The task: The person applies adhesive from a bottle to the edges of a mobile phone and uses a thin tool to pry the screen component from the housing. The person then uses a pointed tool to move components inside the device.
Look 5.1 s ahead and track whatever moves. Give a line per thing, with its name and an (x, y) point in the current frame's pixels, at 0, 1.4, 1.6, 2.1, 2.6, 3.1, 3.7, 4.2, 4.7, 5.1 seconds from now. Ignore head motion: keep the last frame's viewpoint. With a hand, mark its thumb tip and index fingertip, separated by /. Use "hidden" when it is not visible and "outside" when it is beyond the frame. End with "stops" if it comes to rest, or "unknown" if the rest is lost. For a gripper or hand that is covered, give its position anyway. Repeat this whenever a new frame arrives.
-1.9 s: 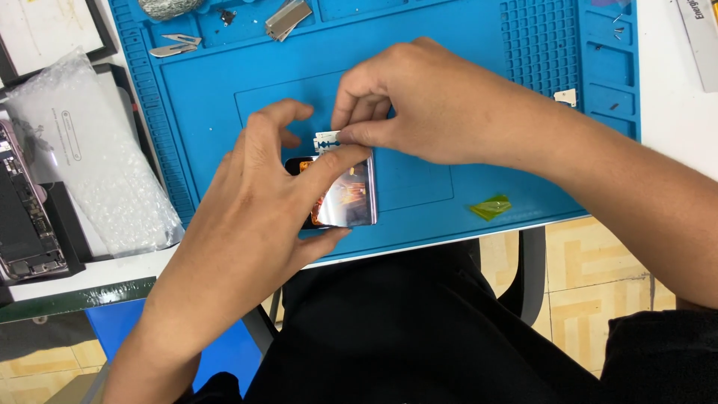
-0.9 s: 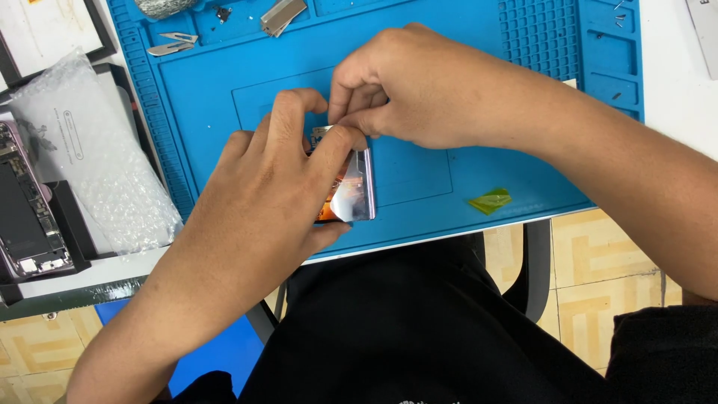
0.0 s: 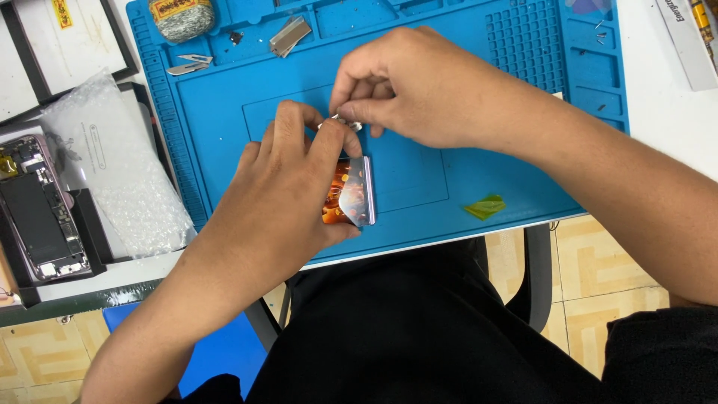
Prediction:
double-edge razor blade: (341, 122) (322, 11) stops
right hand: (343, 116)/(337, 118) (396, 139)/(387, 110) (414, 128)/(409, 103) (397, 131)/(391, 107) (402, 192)/(397, 167) (394, 224)/(380, 199) (396, 229)/(377, 207) (394, 238)/(375, 212) (395, 239)/(376, 213) (403, 235)/(379, 211)

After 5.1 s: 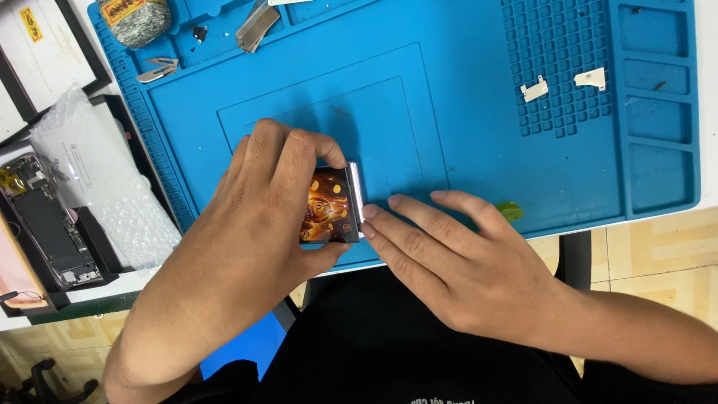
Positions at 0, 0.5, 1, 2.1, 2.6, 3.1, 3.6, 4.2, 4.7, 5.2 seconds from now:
phone cover screen panel: (320, 205) (317, 207) (312, 211) (306, 214) (306, 215) (306, 216) (309, 221) (306, 239) (303, 220) (304, 218)
purple folding phone body: (329, 202) (328, 202) (328, 206) (326, 208) (326, 208) (328, 207) (333, 216) (319, 199) (330, 206) (330, 206)
left hand: (344, 252)/(341, 169) (343, 246)/(338, 146) (346, 241)/(327, 140) (324, 252)/(280, 161) (324, 254)/(278, 168) (320, 256)/(284, 166) (319, 255)/(284, 162) (304, 256)/(259, 177) (315, 257)/(284, 171) (313, 260)/(269, 177)
right hand: (395, 258)/(368, 229) (363, 261)/(363, 201) (350, 253)/(336, 200) (355, 255)/(326, 194) (352, 260)/(320, 193) (349, 262)/(320, 198) (341, 266)/(301, 198) (321, 273)/(266, 208) (379, 275)/(348, 207) (375, 330)/(382, 270)

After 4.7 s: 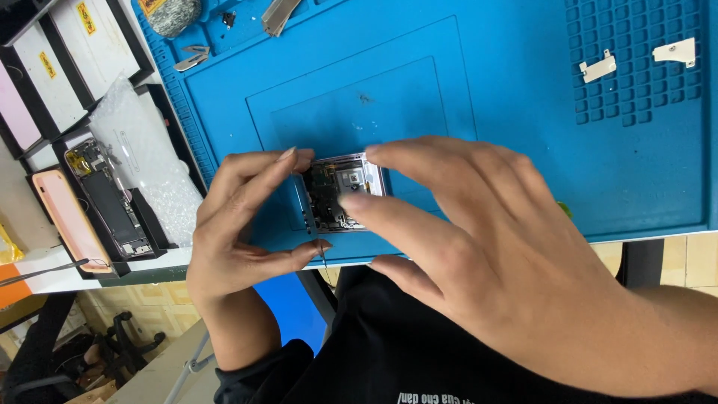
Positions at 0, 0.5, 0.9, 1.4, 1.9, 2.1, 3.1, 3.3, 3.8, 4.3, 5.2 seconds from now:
phone cover screen panel: (310, 209) (311, 206) (301, 221) (289, 224) (293, 223) (303, 220) (318, 211) (318, 212) (291, 227) (288, 224) (311, 215)
left hand: (324, 246)/(289, 157) (323, 248)/(270, 164) (318, 259)/(265, 171) (308, 258)/(222, 184) (310, 257)/(217, 193) (310, 249)/(231, 190) (314, 239)/(252, 189) (317, 243)/(263, 184) (297, 266)/(253, 178) (297, 258)/(242, 167) (306, 253)/(254, 178)
right hand: (389, 269)/(352, 197) (381, 326)/(384, 267) (337, 263)/(313, 202) (341, 255)/(294, 198) (345, 250)/(316, 203) (352, 245)/(327, 203) (366, 238)/(352, 193) (364, 236)/(350, 196) (342, 252)/(322, 210) (381, 243)/(379, 193) (358, 224)/(361, 205)

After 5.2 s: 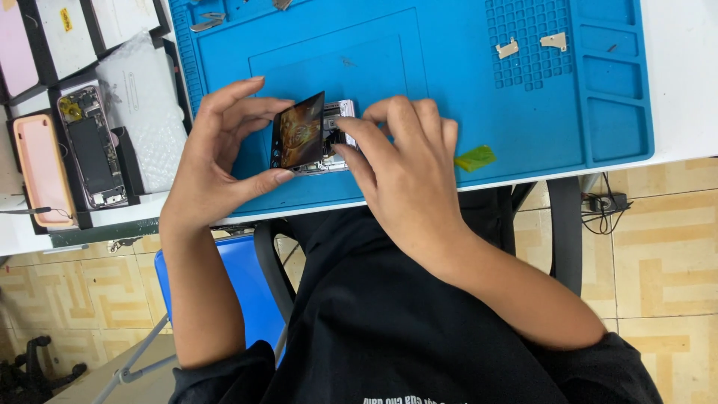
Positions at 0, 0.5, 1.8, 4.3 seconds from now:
purple folding phone body: (325, 138) (338, 130) stops
right hand: (337, 144)/(342, 123) (347, 154)/(354, 160) (369, 187)/(366, 195) unknown

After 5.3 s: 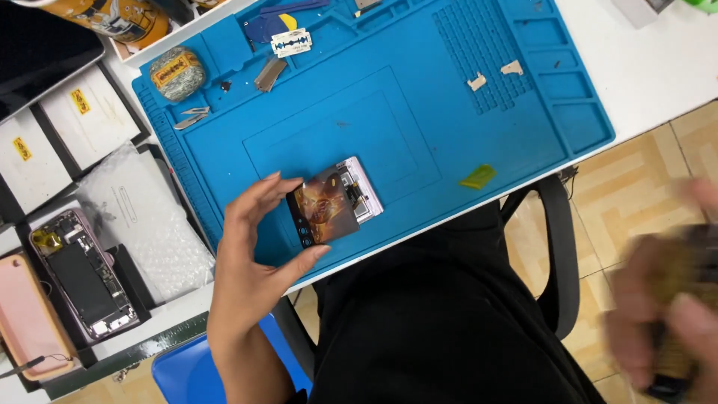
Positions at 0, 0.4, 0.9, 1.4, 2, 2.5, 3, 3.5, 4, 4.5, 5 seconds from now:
needle-tipped tool with yellow-black body: hidden (443, 296) (424, 283) (423, 284) (426, 278) (425, 271) (425, 262) (427, 258) (440, 243) (471, 201) (487, 163)
left hand: (323, 249)/(276, 177) (324, 246)/(270, 172) (324, 245)/(270, 172) (325, 244)/(267, 167) (324, 243)/(265, 168) (324, 245)/(264, 168) (322, 243)/(264, 167) (325, 244)/(265, 168) (324, 248)/(263, 169) (324, 249)/(281, 184) (312, 253)/(300, 199)

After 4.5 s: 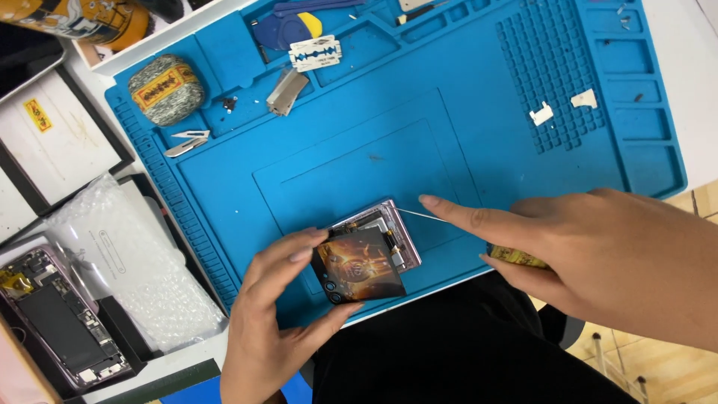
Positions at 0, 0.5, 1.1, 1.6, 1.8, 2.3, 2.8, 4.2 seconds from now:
phone cover screen panel: (357, 267) (345, 259) (374, 278) (375, 279) (373, 277) (374, 275) (380, 280) (386, 280)
needle-tipped tool with yellow-black body: (519, 255) (536, 206) (530, 190) (526, 183) (514, 184) (481, 188) (468, 201) (471, 206)
left hand: (351, 309)/(305, 244) (344, 329)/(330, 264) (360, 310)/(337, 260) (359, 311)/(337, 261) (358, 305)/(338, 263) (357, 299)/(333, 280) (355, 297)/(333, 317) (358, 294)/(344, 280)
right hand: (500, 269)/(430, 201) (533, 240)/(454, 202) (534, 239)/(449, 210) (534, 227)/(446, 211) (523, 234)/(436, 209) (487, 221)/(406, 210) (469, 234)/(394, 224) (472, 275)/(396, 233)

